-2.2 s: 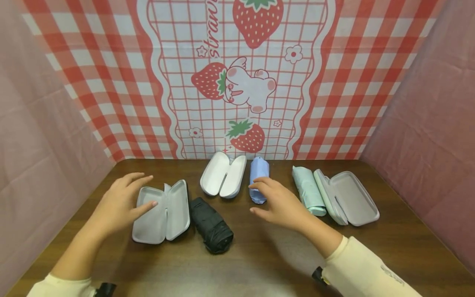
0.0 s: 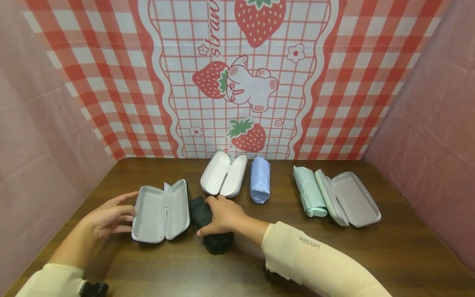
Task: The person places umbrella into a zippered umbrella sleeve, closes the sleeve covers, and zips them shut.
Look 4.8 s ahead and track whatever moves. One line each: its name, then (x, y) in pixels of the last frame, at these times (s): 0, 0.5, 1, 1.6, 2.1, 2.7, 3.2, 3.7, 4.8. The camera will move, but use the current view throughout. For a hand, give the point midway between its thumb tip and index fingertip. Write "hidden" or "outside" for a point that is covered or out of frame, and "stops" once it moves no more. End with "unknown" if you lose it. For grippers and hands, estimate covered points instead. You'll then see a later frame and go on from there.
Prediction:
black zippered case with grey lining: (163, 214) (156, 214) (152, 214) (152, 214) (156, 216) (167, 220) (174, 221) (177, 222) (181, 219)
black folded umbrella: (212, 226) (211, 225) (214, 227) (219, 228) (218, 220) (214, 220) (211, 224) (206, 222) (196, 222)
left hand: (143, 202) (138, 201) (133, 200) (133, 200) (140, 198) (149, 202) (158, 201) (163, 201) (170, 199)
right hand: (207, 216) (207, 219) (211, 218) (216, 219) (217, 213) (213, 214) (209, 219) (205, 217) (196, 211)

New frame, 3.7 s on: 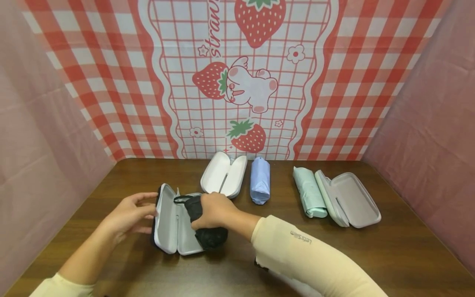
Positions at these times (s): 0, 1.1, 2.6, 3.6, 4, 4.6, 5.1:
black folded umbrella: (206, 223) (196, 223) (189, 226) (182, 232) stops
left hand: (163, 202) (170, 200) (167, 202) (169, 192) (167, 196) (167, 191) (169, 191)
right hand: (205, 217) (196, 211) (200, 224) (195, 238) (210, 223) (214, 227) (212, 205)

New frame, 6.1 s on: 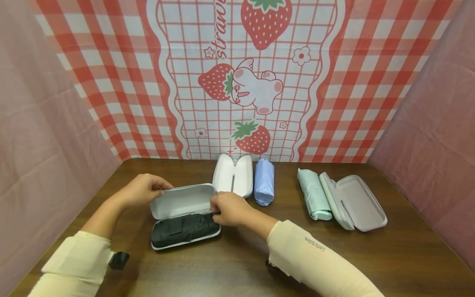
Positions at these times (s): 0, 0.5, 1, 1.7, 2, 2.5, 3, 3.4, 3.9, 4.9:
black zippered case with grey lining: (186, 216) (182, 216) (181, 216) (181, 216) (181, 216) (181, 217) (183, 219) (185, 223) (186, 227) (185, 229)
left hand: (174, 191) (168, 191) (166, 193) (165, 193) (165, 193) (166, 194) (167, 201) (176, 211) (183, 227) (182, 220)
right hand: (220, 214) (224, 212) (226, 221) (221, 223) (221, 223) (223, 225) (230, 209) (231, 207) (222, 207) (212, 212)

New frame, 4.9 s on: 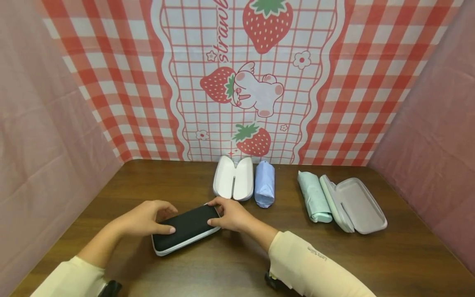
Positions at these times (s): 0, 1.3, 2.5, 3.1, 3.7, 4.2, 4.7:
black zippered case with grey lining: (186, 229) (188, 229) (192, 231) (198, 224) (207, 210) (213, 203) (217, 208)
left hand: (183, 221) (182, 227) (171, 212) (171, 210) (175, 204) (203, 196) (217, 197)
right hand: (213, 213) (206, 208) (213, 223) (219, 221) (226, 207) (228, 205) (231, 209)

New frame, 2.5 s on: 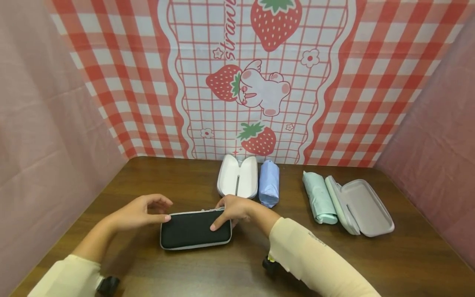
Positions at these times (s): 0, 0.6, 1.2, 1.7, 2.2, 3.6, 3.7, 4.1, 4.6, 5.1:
black zippered case with grey lining: (196, 229) (203, 223) (211, 209) (218, 202) (222, 207) (221, 207) (221, 207) (222, 203) (222, 212) (225, 224)
left hand: (176, 210) (175, 208) (179, 202) (207, 195) (222, 196) (215, 196) (214, 196) (202, 189) (196, 192) (198, 198)
right hand: (217, 222) (223, 220) (230, 207) (233, 204) (235, 208) (239, 208) (239, 208) (244, 207) (242, 214) (245, 222)

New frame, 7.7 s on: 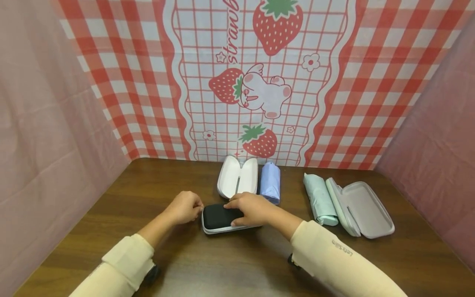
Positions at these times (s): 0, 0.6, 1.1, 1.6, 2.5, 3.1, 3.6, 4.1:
black zippered case with grey lining: (232, 218) (231, 219) (231, 219) (232, 219) (230, 220) (241, 216) stops
left hand: (206, 209) (204, 212) (203, 211) (203, 212) (207, 205) (200, 202) (220, 202) (220, 205)

